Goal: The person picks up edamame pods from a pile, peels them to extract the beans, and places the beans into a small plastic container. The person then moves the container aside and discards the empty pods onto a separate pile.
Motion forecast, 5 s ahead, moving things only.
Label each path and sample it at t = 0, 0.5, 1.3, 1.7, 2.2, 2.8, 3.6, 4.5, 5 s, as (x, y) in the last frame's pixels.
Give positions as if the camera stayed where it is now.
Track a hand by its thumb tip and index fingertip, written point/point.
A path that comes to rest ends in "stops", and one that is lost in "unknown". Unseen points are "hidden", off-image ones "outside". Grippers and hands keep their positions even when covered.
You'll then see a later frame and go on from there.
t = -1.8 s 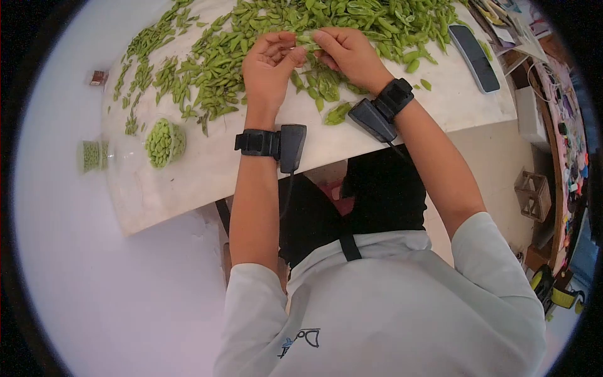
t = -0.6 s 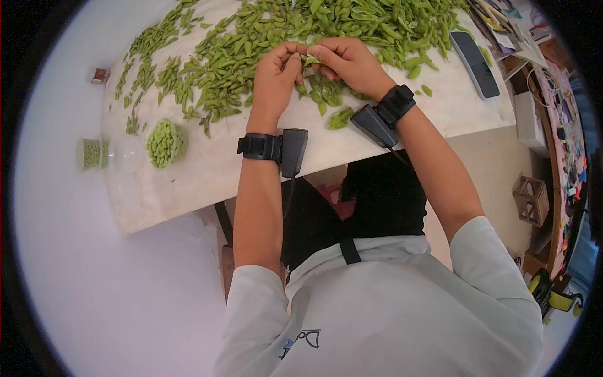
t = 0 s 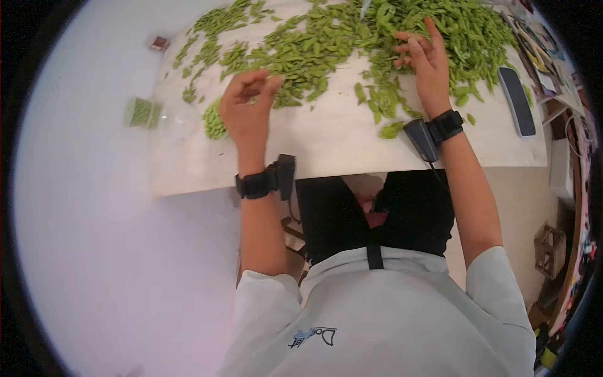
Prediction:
left hand: (271, 78)/(264, 72) (195, 132)/(199, 120) (303, 47)/(305, 39) (314, 49)/(309, 42) (312, 50)/(308, 45) (285, 26)/(292, 15) (293, 38)/(289, 37) (269, 29)/(277, 17) (291, 28)/(288, 23)
right hand: (413, 38)/(413, 21) (409, 42)/(400, 40) (406, 44)/(398, 43) (404, 45)/(396, 45) (402, 45)/(394, 47) (400, 46)/(393, 48) stops

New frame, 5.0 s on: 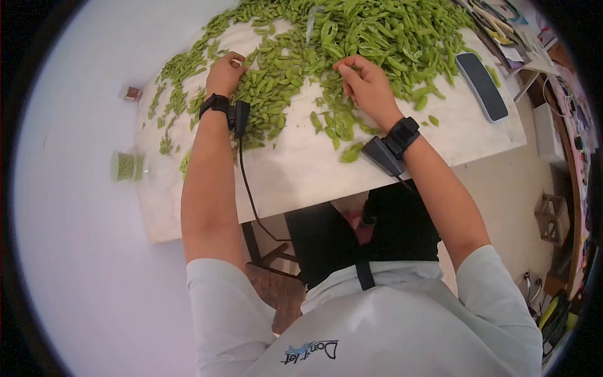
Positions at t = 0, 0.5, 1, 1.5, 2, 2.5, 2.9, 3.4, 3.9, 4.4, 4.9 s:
green edamame pod: hidden (251, 50) (334, 75) (334, 80) (336, 79) (338, 76) (338, 75) (335, 79) (335, 73) (342, 66) (333, 73)
left hand: (245, 67)/(242, 62) (254, 53)/(253, 48) (330, 81)/(327, 72) (333, 88)/(327, 87) (336, 82)/(327, 85) (336, 80)/(330, 84) (338, 79)/(332, 86) (334, 84)/(325, 85) (337, 82)/(328, 88) (331, 82)/(323, 88) (328, 77)/(328, 69)
right hand: (342, 69)/(337, 71) (340, 68)/(336, 73) (340, 70)/(346, 89) (335, 73)/(342, 92) (336, 70)/(347, 90) (339, 67)/(345, 88) (340, 66)/(346, 89) (336, 73)/(340, 87) (340, 67)/(340, 83) (348, 60)/(342, 78) (338, 68)/(334, 85)

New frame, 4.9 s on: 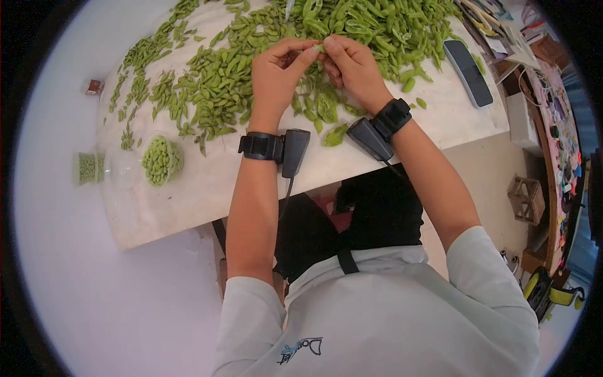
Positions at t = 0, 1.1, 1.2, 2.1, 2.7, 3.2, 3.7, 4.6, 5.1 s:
right hand: (327, 42)/(320, 61) (325, 43)/(323, 65) (325, 43)/(323, 66) (326, 42)/(331, 75) (330, 41)/(328, 67) (326, 43)/(323, 67) (323, 45)/(321, 69) (317, 50)/(323, 79) (325, 47)/(335, 76)

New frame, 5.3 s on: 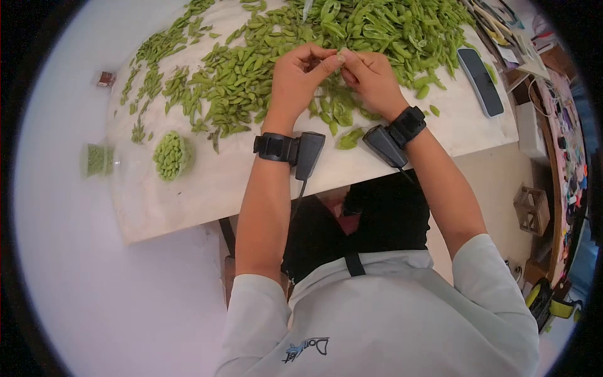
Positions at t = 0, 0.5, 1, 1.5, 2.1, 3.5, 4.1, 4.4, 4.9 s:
green edamame pod: (340, 57) (340, 72) (327, 69) hidden hidden hidden hidden hidden hidden
left hand: (339, 61)/(334, 60) (334, 62)/(334, 63) (222, 75)/(222, 75) (162, 117)/(171, 112) (199, 78)/(199, 71) (326, 51)/(331, 40) (322, 55)/(324, 46) (321, 56)/(325, 46) (322, 56)/(329, 49)
right hand: (342, 52)/(353, 82) (343, 56)/(356, 88) (334, 58)/(339, 75) (349, 44)/(337, 44) (346, 46)/(335, 51) (345, 47)/(340, 66) (339, 51)/(343, 72) stops

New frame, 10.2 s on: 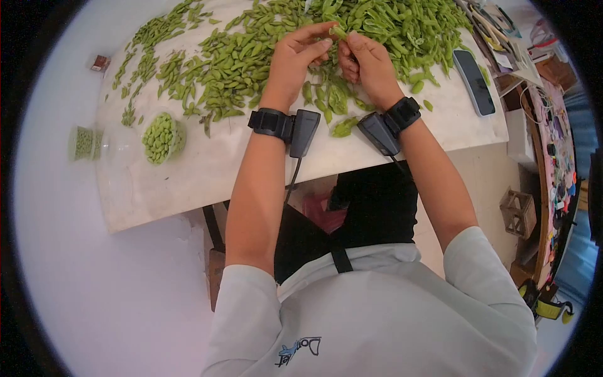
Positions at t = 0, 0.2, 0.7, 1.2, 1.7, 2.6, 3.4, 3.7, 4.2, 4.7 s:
green edamame pod: (339, 32) (337, 37) (339, 33) (334, 37) (336, 43) (345, 36) (341, 39) (341, 39) (338, 49) (337, 54)
left hand: (329, 41)/(333, 29) (329, 40)/(330, 31) (333, 40)/(332, 31) (327, 43)/(330, 36) (325, 45)/(331, 37) (320, 128)/(321, 115) (148, 135)/(141, 136) (156, 118)/(151, 115) (333, 43)/(335, 43) (332, 48)/(334, 45)

